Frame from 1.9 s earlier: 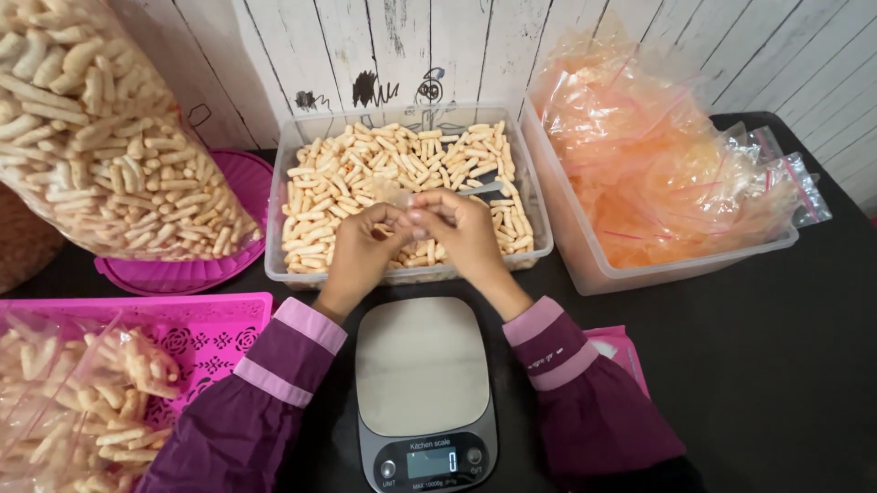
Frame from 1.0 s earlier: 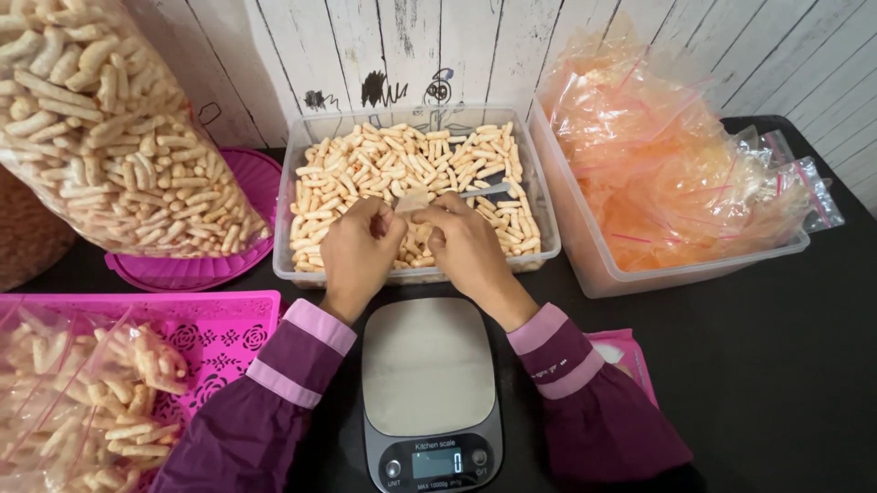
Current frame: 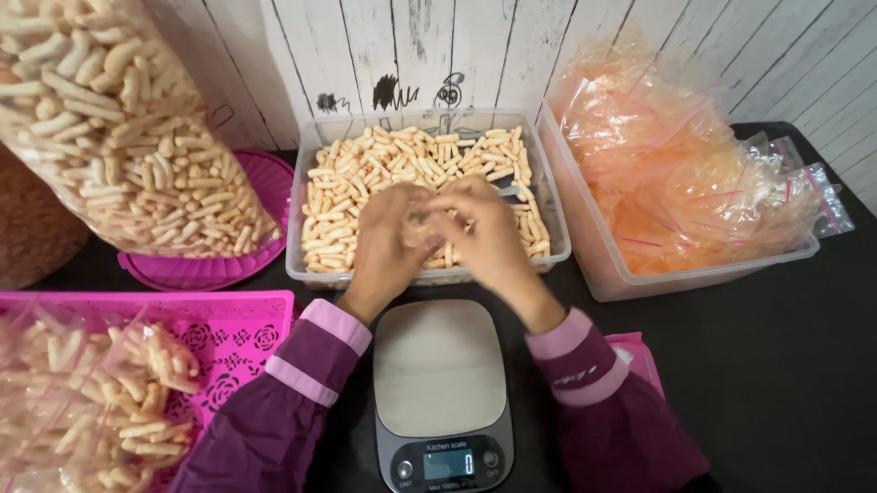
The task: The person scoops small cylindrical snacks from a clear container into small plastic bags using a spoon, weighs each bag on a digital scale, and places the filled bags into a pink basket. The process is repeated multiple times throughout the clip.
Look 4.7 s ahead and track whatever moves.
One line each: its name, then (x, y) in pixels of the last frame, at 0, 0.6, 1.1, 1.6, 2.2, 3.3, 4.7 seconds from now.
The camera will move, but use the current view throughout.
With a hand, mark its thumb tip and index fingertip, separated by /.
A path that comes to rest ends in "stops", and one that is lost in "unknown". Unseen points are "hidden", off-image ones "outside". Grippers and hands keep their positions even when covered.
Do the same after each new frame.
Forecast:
small clear zip bag: (422, 225) (377, 202) (386, 209) (378, 201) (400, 214) (379, 200) (372, 199)
metal spoon: (504, 192) (453, 198) (517, 173) (481, 190) (425, 178) (475, 179) (471, 191)
left hand: (445, 240)/(434, 197) (403, 210)/(375, 181) (409, 221)/(393, 189) (399, 204)/(376, 173) (426, 229)/(398, 192) (401, 207)/(376, 179) (395, 190)/(381, 167)
right hand: (435, 216)/(425, 206) (500, 198)/(493, 197) (516, 136)/(514, 147) (504, 162)/(507, 151) (446, 150)/(445, 133) (518, 146)/(518, 137) (502, 158)/(497, 149)

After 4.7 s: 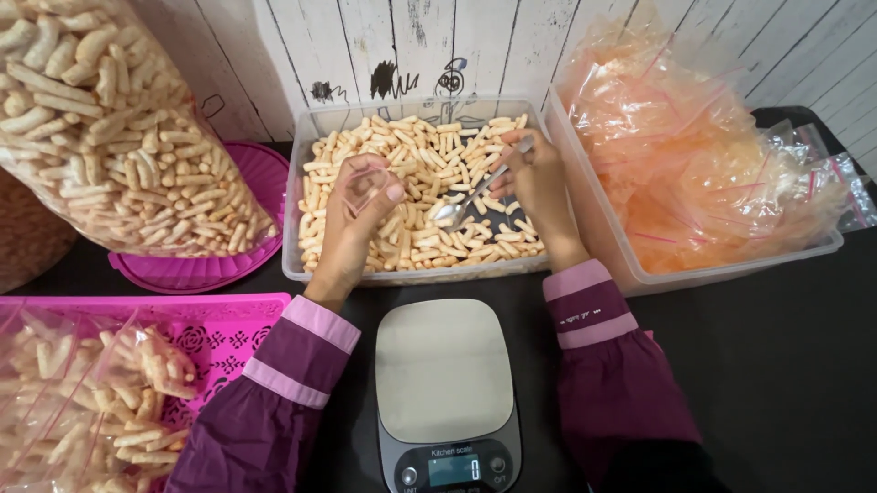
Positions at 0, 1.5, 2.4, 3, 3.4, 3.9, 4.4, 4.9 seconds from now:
small clear zip bag: (375, 196) (376, 195) (377, 196) (397, 207) (395, 218) (410, 230) (416, 217) (424, 220)
metal spoon: (481, 186) (487, 181) (477, 189) (459, 160) (490, 182) (477, 185) (511, 136) (502, 145)
left hand: (400, 186)/(385, 161) (405, 196)/(377, 166) (404, 200)/(376, 170) (432, 216)/(405, 186) (382, 185)/(403, 160) (435, 221)/(435, 204) (435, 235)/(432, 207) (431, 223)/(442, 218)
right hand: (512, 149)/(506, 139) (525, 146)/(521, 137) (516, 157)/(514, 147) (491, 126)/(489, 105) (537, 141)/(544, 119) (509, 158)/(518, 136) (583, 93)/(581, 91) (564, 102)/(557, 97)

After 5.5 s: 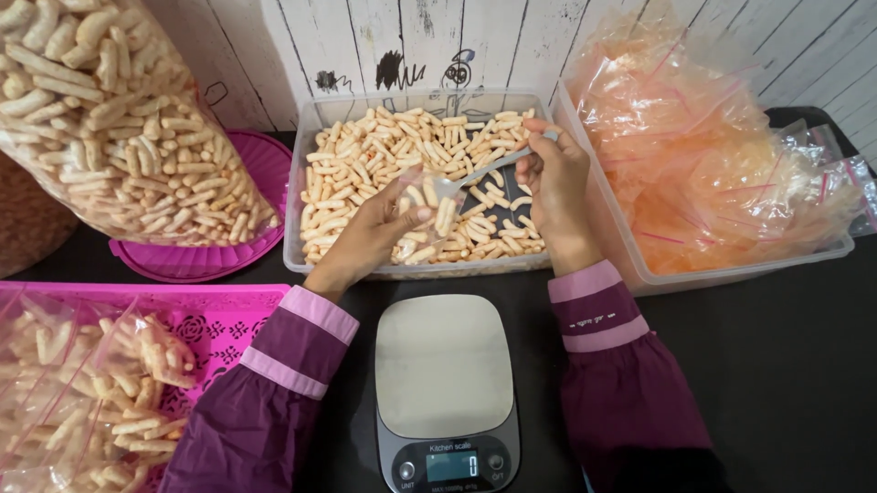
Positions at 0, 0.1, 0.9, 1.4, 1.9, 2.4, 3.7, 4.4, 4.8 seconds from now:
small clear zip bag: (426, 218) (424, 220) (423, 207) (441, 284) (450, 391) (451, 391) (439, 373) (402, 193) (410, 203)
metal spoon: (486, 168) (486, 169) (473, 191) (493, 216) (493, 216) (493, 216) (493, 216) (468, 192) (471, 183)
left hand: (437, 212)/(435, 172) (435, 209)/(437, 175) (399, 168)/(427, 169) (430, 252)/(429, 237) (425, 346)/(434, 330) (423, 336)/(420, 306) (437, 378)/(436, 275) (443, 215)/(435, 169) (442, 208)/(445, 178)
right hand: (536, 134)/(530, 122) (532, 134)/(528, 122) (473, 159)/(470, 139) (460, 242)/(455, 229) (461, 344)/(449, 338) (483, 312)/(478, 289) (455, 322)/(458, 313) (502, 176)/(490, 174) (514, 189)/(501, 185)

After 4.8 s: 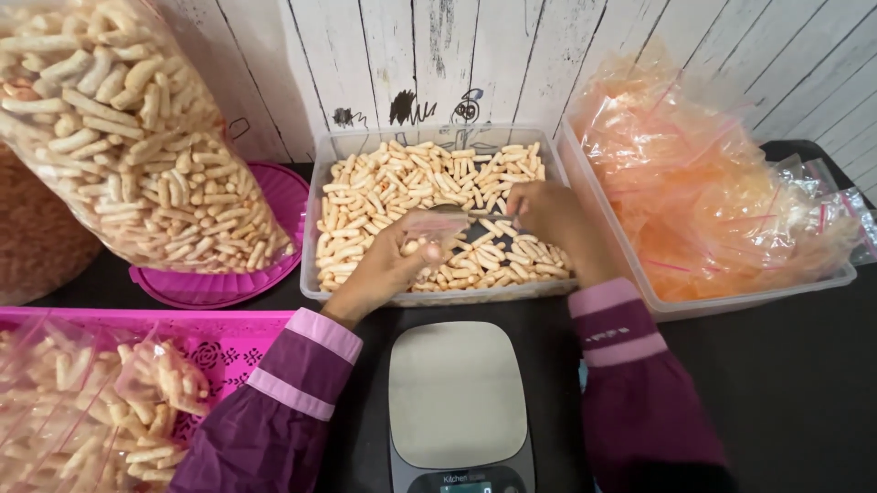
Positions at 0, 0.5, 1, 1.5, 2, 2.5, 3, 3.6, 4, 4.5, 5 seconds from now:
small clear zip bag: (428, 238) (432, 254) (435, 257) (443, 250) (450, 245) (457, 245) (450, 240) (421, 220) (431, 229) (449, 407) (462, 437)
metal spoon: (480, 215) (540, 165) (523, 175) (486, 199) (494, 205) (502, 208) (493, 213) (498, 210) (487, 212) (474, 215) (474, 215)
left hand: (458, 244)/(459, 214) (457, 267)/(442, 252) (460, 271)/(466, 255) (465, 282)/(459, 228) (428, 280)/(441, 207) (441, 268)/(444, 207) (441, 263)/(435, 203) (398, 229)/(397, 187) (408, 231)/(414, 215) (426, 367)/(427, 345) (425, 398)/(439, 383)
right hand: (522, 222)/(510, 218) (602, 131)/(589, 132) (570, 137)/(559, 141) (517, 160)/(509, 161) (519, 155)/(510, 158) (534, 165)/(530, 160) (529, 179)/(523, 172) (534, 190)/(550, 171) (489, 207)/(472, 198) (474, 347)/(455, 336) (488, 384)/(469, 380)

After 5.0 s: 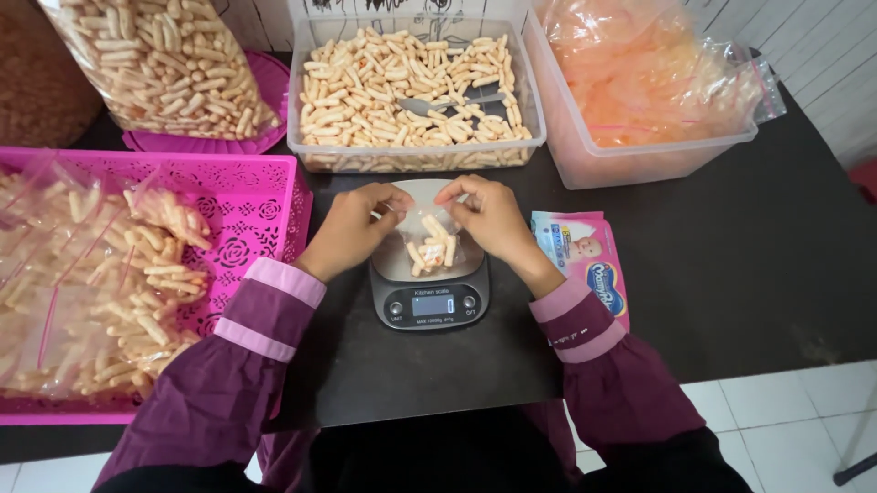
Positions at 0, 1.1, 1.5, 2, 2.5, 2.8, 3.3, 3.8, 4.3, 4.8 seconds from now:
small clear zip bag: (429, 240) (432, 236) (429, 232) (394, 147) (168, 146) (152, 284) hidden hidden hidden hidden
left hand: (399, 214)/(411, 203) (405, 212)/(405, 167) (402, 218)/(408, 178) (397, 146)/(402, 146) (133, 136)/(151, 128) (114, 279)/(129, 282) (113, 190)/(89, 144) (456, 80)/(466, 56) (607, 87)/(633, 58) (624, 76)/(618, 73)
right hand: (452, 205)/(436, 200) (461, 180)/(459, 166) (434, 206)/(434, 179) (402, 140)/(403, 134) (397, 71)/(400, 72) (399, 71)/(401, 73) (397, 79)/(401, 80) outside (665, 55)/(669, 43) (637, 108)/(636, 99)

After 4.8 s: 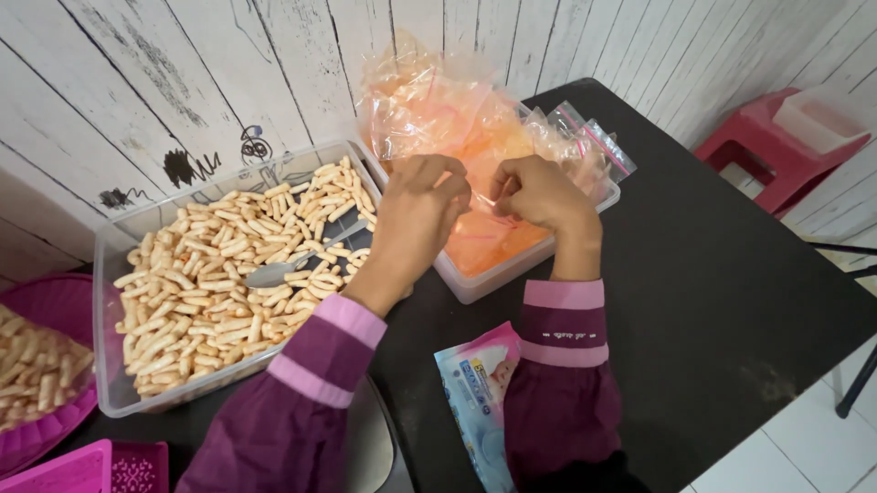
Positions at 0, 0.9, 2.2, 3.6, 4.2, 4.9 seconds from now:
small clear zip bag: (482, 208) (253, 305) (239, 295) (244, 310) (230, 311) (155, 301)
left hand: (468, 203)/(460, 205) (214, 280)/(214, 276) (268, 303)/(247, 293) (284, 310)/(241, 275) (274, 304)/(228, 277) (198, 296)/(128, 261)
right hand: (499, 214)/(495, 204) (281, 270)/(269, 245) (232, 284)/(241, 284) (251, 319)/(238, 306) (244, 291)/(232, 293) (341, 252)/(336, 246)

